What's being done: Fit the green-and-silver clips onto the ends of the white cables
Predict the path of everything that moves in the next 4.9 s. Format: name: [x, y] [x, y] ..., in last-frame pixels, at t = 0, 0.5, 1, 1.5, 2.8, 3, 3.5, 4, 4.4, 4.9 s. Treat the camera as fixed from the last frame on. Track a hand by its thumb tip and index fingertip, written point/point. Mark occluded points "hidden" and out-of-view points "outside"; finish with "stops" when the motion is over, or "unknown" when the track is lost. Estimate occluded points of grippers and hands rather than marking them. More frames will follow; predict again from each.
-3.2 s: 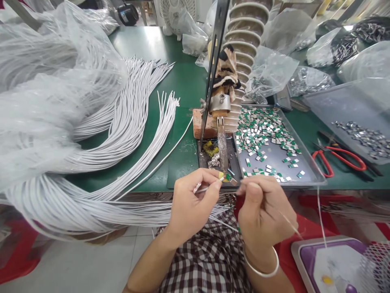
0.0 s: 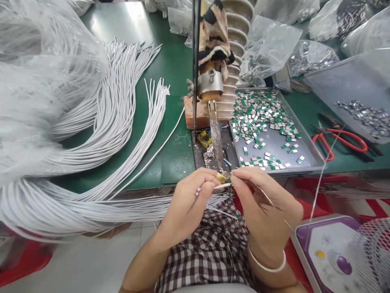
small bunch of white cables: [204, 189] [211, 203] [202, 198] [195, 192] [194, 181] [193, 181] [191, 178] [196, 180] [189, 175] [188, 176]
thin solder wire: [272, 203] [265, 221] [266, 217] [275, 185] [257, 206] [263, 204] [253, 211] [252, 206] [256, 205] [257, 206]
green-and-silver clip: hidden hidden hidden hidden [223, 172] [224, 173] [223, 170] [222, 172] [218, 166] [215, 163]
left hand: [211, 181]/[219, 192] [227, 210]/[228, 189] [217, 191]/[216, 210] [213, 187]/[220, 191] [211, 175]/[217, 185] [209, 174]/[216, 185] [209, 173]/[216, 184] [215, 179]/[217, 189] [213, 173]/[211, 185] [213, 174]/[209, 187]
right hand: [239, 178]/[235, 173] [221, 201]/[222, 204] [227, 196]/[224, 199] [248, 168]/[245, 173] [230, 175]/[229, 169] [239, 173]/[237, 171] [232, 178]/[228, 175] [230, 170]/[222, 172] [231, 171]/[229, 171] [226, 177]/[225, 177]

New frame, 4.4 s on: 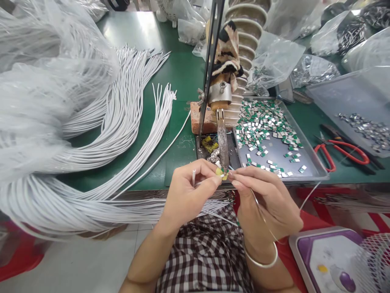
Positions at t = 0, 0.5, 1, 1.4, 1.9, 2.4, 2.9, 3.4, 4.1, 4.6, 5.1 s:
small bunch of white cables: [195, 179] [194, 180] [217, 199] [214, 206] [204, 195] [204, 189] [204, 190] [202, 190] [199, 187] [206, 184] [202, 185]
thin solder wire: [261, 212] [262, 213] [274, 224] [273, 226] [280, 195] [279, 185] [265, 208] [276, 194] [272, 210] [264, 205] [264, 204]
green-and-silver clip: hidden hidden hidden hidden hidden [250, 163] [228, 178] [232, 181] [229, 178] [227, 176] [227, 175]
left hand: [218, 178]/[216, 190] [218, 179]/[214, 192] [229, 197]/[230, 205] [224, 204]/[227, 212] [218, 192]/[223, 196] [218, 185]/[221, 195] [219, 182]/[223, 191] [219, 182]/[222, 192] stops
right hand: [236, 177]/[235, 178] [231, 183]/[231, 182] [237, 197]/[234, 196] [237, 204]/[235, 205] [255, 172]/[251, 179] [253, 161]/[251, 162] [231, 182]/[233, 180] [259, 180]/[254, 168] [252, 188]/[239, 184] [232, 175]/[227, 185] [236, 175]/[232, 172]

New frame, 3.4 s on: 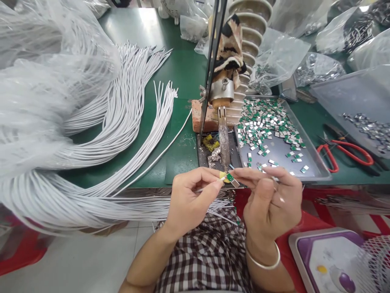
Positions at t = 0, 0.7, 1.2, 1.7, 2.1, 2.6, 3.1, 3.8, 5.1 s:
thick bunch of white cables: [149, 145] [149, 145] [149, 145] [149, 145] [149, 145] [149, 145] [149, 145] [149, 145] [119, 163]
thin solder wire: [277, 194] [273, 209] [264, 204] [265, 203] [267, 212] [265, 211] [277, 203] [271, 209] hidden
green-and-silver clip: [232, 180] [230, 177] [228, 174] [227, 174] [224, 170] [220, 168] [221, 169] [221, 169] hidden
left hand: [219, 181]/[222, 190] [216, 178]/[221, 189] [220, 179]/[221, 188] [218, 179]/[220, 191] [220, 176]/[220, 188] [221, 178]/[220, 189] [221, 178]/[218, 189] [220, 179]/[217, 191] [151, 152]/[149, 156]
right hand: [260, 179]/[256, 167] [253, 187]/[240, 182] [232, 174]/[228, 183] [237, 174]/[232, 171] [236, 174]/[236, 173] [234, 178]/[232, 177] [247, 179]/[243, 174] [241, 178]/[239, 175] unknown

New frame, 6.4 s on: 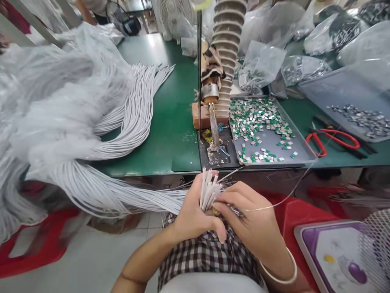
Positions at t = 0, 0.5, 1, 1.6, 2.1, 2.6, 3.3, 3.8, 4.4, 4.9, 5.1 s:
thick bunch of white cables: [205, 198] [204, 179] [189, 165] [196, 156] [199, 155] [199, 153] [197, 154] [196, 149] [192, 146] [214, 170] [210, 171]
thin solder wire: [267, 208] [258, 192] [274, 158] [257, 170] [251, 176] [252, 176] [258, 178] [253, 183] [251, 180] [259, 191] [259, 191]
green-and-silver clip: hidden hidden hidden [226, 158] [222, 159] [224, 157] [223, 158] [221, 155] [215, 152] hidden hidden
left hand: [238, 230]/[217, 177] [219, 185]/[214, 198] [207, 176]/[212, 178] [213, 162]/[215, 172] [211, 164]/[215, 173] [212, 160]/[215, 168] [211, 160]/[213, 168] [213, 160]/[211, 169] [213, 159]/[210, 168] [225, 184]/[227, 193] [221, 179]/[225, 186]
right hand: [215, 199]/[214, 202] [225, 187]/[217, 185] [249, 149]/[243, 152] [230, 158]/[230, 160] [224, 164]/[224, 160] [232, 154]/[230, 155] [238, 156]/[228, 164] [234, 156]/[234, 148] [233, 157]/[232, 153] [226, 178]/[225, 172] [221, 180]/[227, 179]

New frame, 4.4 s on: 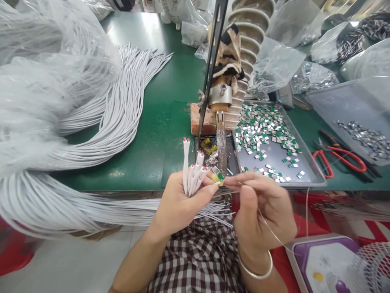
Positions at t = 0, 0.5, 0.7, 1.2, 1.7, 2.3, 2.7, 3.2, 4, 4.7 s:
thick bunch of white cables: [191, 178] [217, 212] [211, 214] [206, 206] [204, 202] [196, 191] [200, 187] [204, 189] [198, 183] [200, 184]
thin solder wire: [270, 229] [280, 246] [278, 243] [273, 230] [272, 225] [284, 177] [265, 215] [265, 216] [271, 220] [271, 209]
left hand: [215, 183]/[210, 197] [228, 216]/[229, 228] [224, 211]/[227, 219] [225, 203]/[215, 219] [220, 199]/[214, 214] [210, 191]/[214, 196] [212, 187]/[217, 198] [212, 189]/[214, 203] [210, 183]/[213, 197] [212, 185]/[215, 193]
right hand: [242, 185]/[243, 183] [230, 211]/[232, 208] [224, 212]/[234, 216] [231, 203]/[226, 213] [230, 202]/[226, 212] [254, 160]/[251, 166] [230, 181]/[227, 184] [230, 182]/[227, 185] [236, 187]/[235, 182] [235, 183]/[228, 190]

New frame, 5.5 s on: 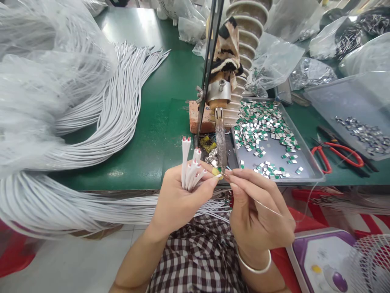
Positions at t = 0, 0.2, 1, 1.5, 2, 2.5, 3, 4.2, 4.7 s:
thick bunch of white cables: [191, 173] [193, 176] [163, 200] [197, 218] [203, 212] [192, 188] [194, 184] [196, 174] [204, 178]
thin solder wire: [269, 209] [272, 210] [265, 232] [262, 225] [269, 208] [280, 167] [275, 194] [274, 196] [266, 191]
left hand: [214, 176]/[214, 189] [215, 182]/[211, 197] [179, 190]/[206, 196] [215, 209]/[215, 222] [215, 205]/[220, 213] [210, 186]/[215, 195] [213, 182]/[220, 189] [213, 176]/[218, 184] [216, 184]/[216, 196]
right hand: [235, 184]/[229, 178] [236, 188]/[229, 182] [219, 210]/[219, 207] [223, 213]/[216, 212] [233, 202]/[229, 217] [246, 160]/[246, 163] [226, 182]/[227, 179] [231, 185]/[228, 181] [230, 177]/[224, 181]

